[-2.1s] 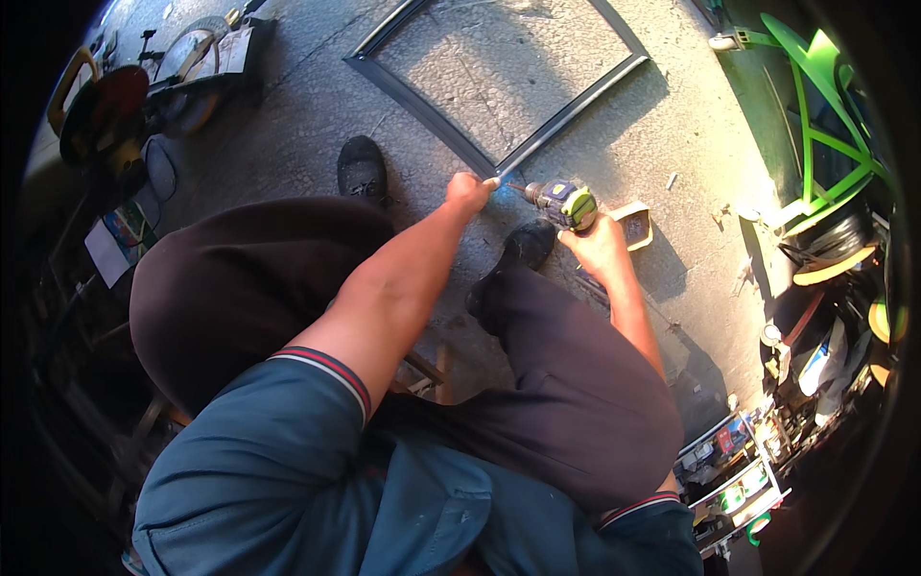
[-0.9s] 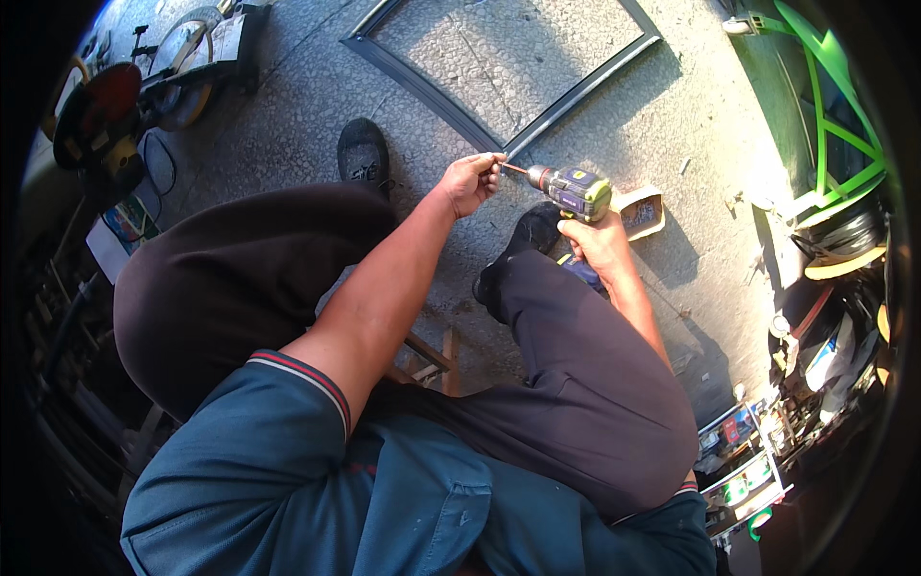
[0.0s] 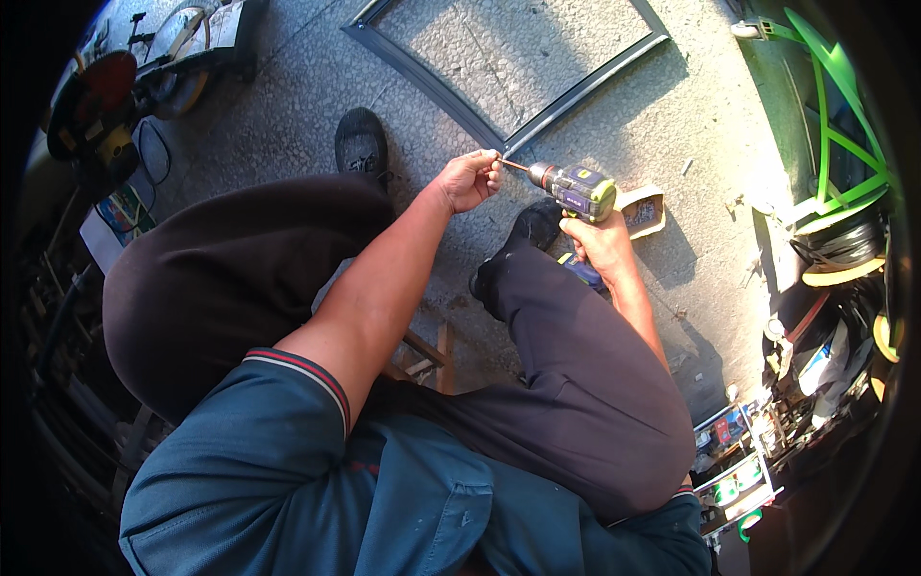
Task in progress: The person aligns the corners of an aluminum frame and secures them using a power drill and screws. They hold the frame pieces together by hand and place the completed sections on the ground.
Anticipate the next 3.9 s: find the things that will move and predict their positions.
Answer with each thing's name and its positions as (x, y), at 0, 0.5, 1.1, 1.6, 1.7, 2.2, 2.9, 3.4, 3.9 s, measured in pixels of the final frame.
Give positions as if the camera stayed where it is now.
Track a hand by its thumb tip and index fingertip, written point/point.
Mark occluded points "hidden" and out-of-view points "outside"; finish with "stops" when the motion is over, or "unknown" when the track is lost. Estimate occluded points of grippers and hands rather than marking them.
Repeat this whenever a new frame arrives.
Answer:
green and purple cordless drill: (581, 197) (571, 197) (560, 188) (549, 172) (542, 164) (521, 146) (519, 150) (521, 163) (579, 217)
right hand: (566, 221)/(569, 225) (559, 218)/(566, 217) (555, 207)/(566, 207) (556, 192)/(561, 185) (554, 182)/(555, 174) (550, 163)/(551, 159) (550, 161)/(551, 160) (553, 168)/(549, 165) (575, 229)/(587, 220)

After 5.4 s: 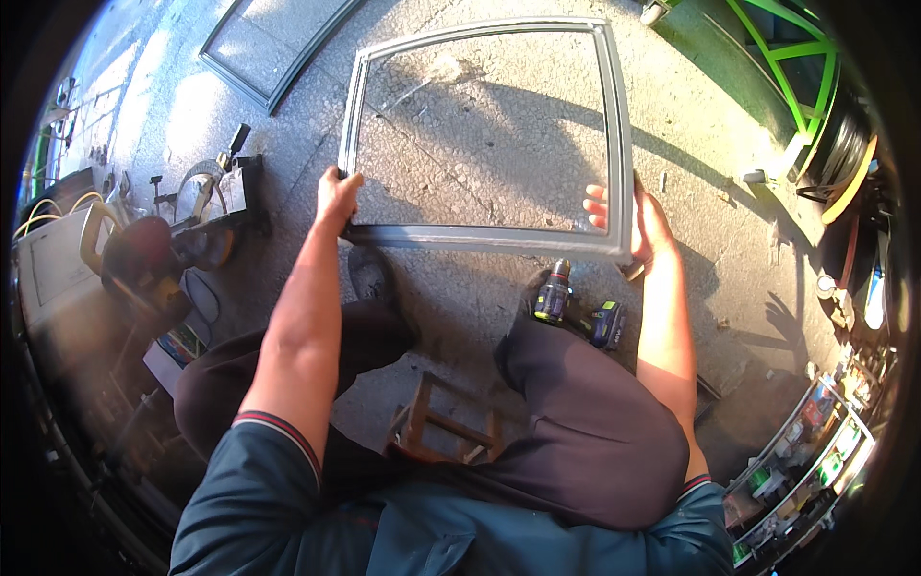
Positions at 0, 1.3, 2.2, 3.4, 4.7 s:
large gray aluminum frame: (486, 137) (485, 169) (489, 161) (472, 142) (467, 143)
left hand: (358, 179)/(350, 182) (454, 223)/(482, 237) (462, 210)/(476, 229) (455, 229)/(450, 235) (490, 245)/(498, 251)
right hand: (634, 172)/(605, 179) (549, 198)/(534, 214) (546, 187)/(531, 213) (542, 227)/(543, 237) (598, 245)/(600, 240)

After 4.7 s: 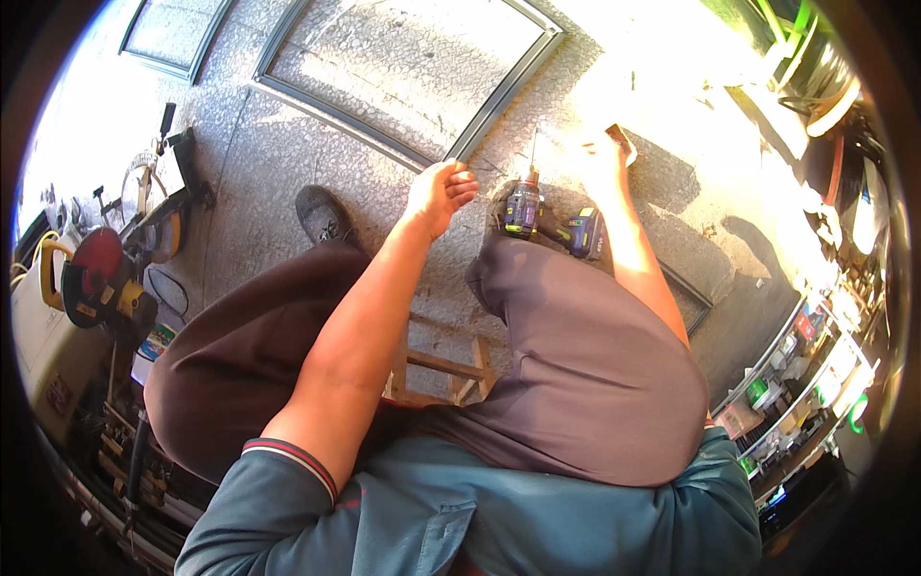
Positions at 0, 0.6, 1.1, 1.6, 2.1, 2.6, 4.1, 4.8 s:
green and purple cordless drill: (535, 213) (535, 213) (532, 213) (565, 200) (555, 201) (552, 200) (522, 186) (513, 180)
small metal screw: hidden (494, 166) (476, 192) (458, 192) (457, 178) stops
left hand: (448, 163)/(459, 167) (481, 160)/(494, 163) (474, 190)/(473, 187) (457, 191)/(455, 189) (450, 175)/(455, 179) (450, 175)/(455, 176) (462, 180)/(465, 174) (459, 178)/(463, 177)
right hand: (571, 150)/(572, 144) (503, 171)/(503, 164) (556, 217)/(558, 187) (550, 227)/(560, 198) (551, 228)/(555, 200) (552, 231)/(551, 203) (523, 210)/(528, 200) (514, 205)/(523, 196)

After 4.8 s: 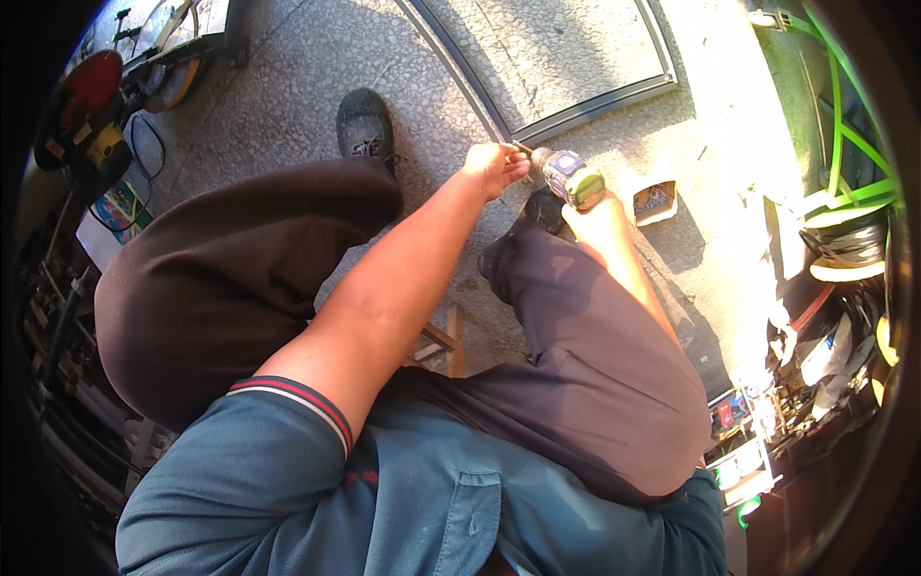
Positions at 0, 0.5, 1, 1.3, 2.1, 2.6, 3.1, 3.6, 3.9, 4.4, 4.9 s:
green and purple cordless drill: (574, 181) (569, 164) (568, 164) (561, 164) (588, 169) (588, 188) (587, 187) (589, 185) (592, 185) (602, 186) (582, 187)
left hand: (512, 150)/(517, 151) (507, 151)/(494, 154) (508, 153)/(494, 154) (509, 152)/(494, 153) (502, 150)/(487, 154) (480, 145)/(484, 147) (498, 145)/(500, 149) (497, 146)/(507, 141) (499, 145)/(507, 143) (495, 136)/(504, 138) (503, 141)/(515, 144)
right hand: (567, 205)/(575, 199) (567, 190)/(578, 187) (567, 190)/(578, 187) (565, 186)/(574, 183) (589, 192)/(597, 182) (583, 217)/(587, 212) (577, 217)/(579, 222) (574, 216)/(575, 208) (576, 217)/(576, 211) (581, 214)/(580, 209) (569, 213)/(574, 210)

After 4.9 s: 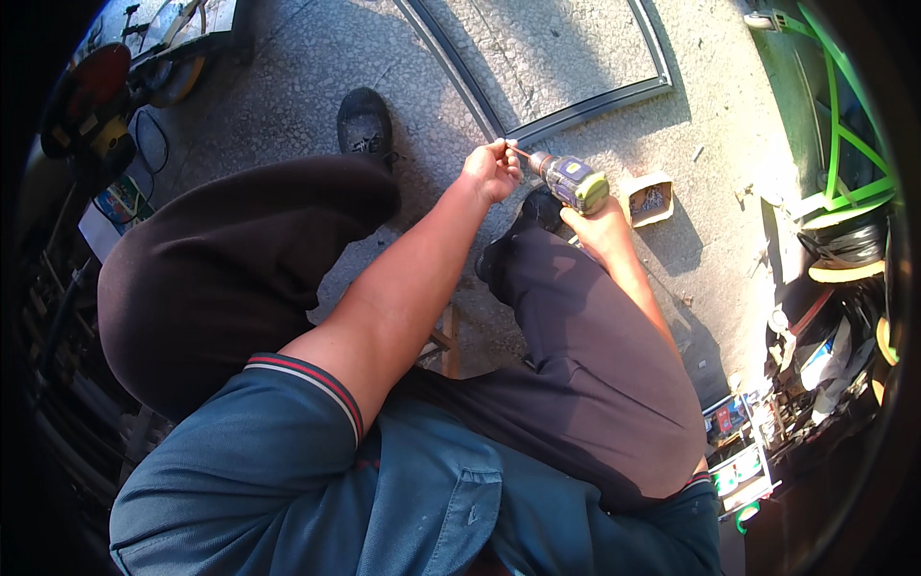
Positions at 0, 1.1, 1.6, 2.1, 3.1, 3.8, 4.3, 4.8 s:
green and purple cordless drill: (577, 187) (542, 157) (509, 139) (511, 132) (590, 233) (574, 240) stops
large gray aluminum frame: (527, 26) (524, 9) (519, 6) (524, 1) (524, 18) (521, 3) outside hidden
left hand: (501, 143)/(513, 145) (501, 143)/(507, 153) (499, 145)/(501, 157) (505, 153)/(507, 159) (500, 134)/(488, 152) (495, 126)/(469, 132) (428, 19)/(409, 32) outside
right hand: (565, 212)/(570, 210) (552, 177)/(562, 170) (542, 162)/(549, 157) (541, 157)/(549, 154) (563, 248)/(588, 237) (544, 245)/(568, 235) (545, 243)/(568, 233) (551, 250)/(571, 235)

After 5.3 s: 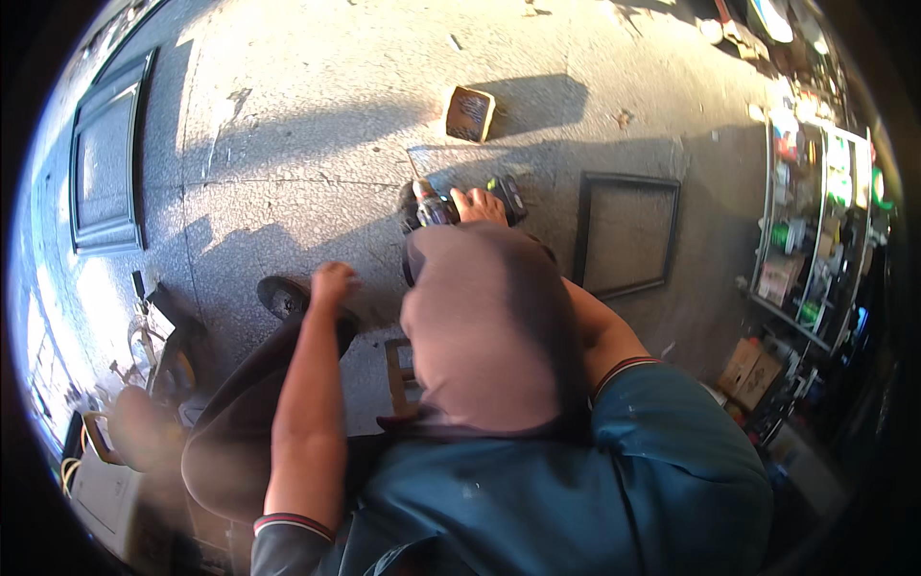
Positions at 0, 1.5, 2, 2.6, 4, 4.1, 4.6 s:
green and purple cordless drill: (443, 210) (412, 213) stops
small gray aluminum frame: (627, 235) (638, 194) (442, 94) (267, 157) (244, 187) stops
left hand: (340, 268)/(346, 267) (336, 274)/(337, 269) (300, 248)/(310, 243) (284, 223)/(296, 216) (277, 223)/(293, 223) stops
right hand: (453, 216)/(458, 194) (602, 217)/(614, 219) (510, 193)/(511, 163) (360, 208)/(337, 186) (289, 150)/(296, 164) stops

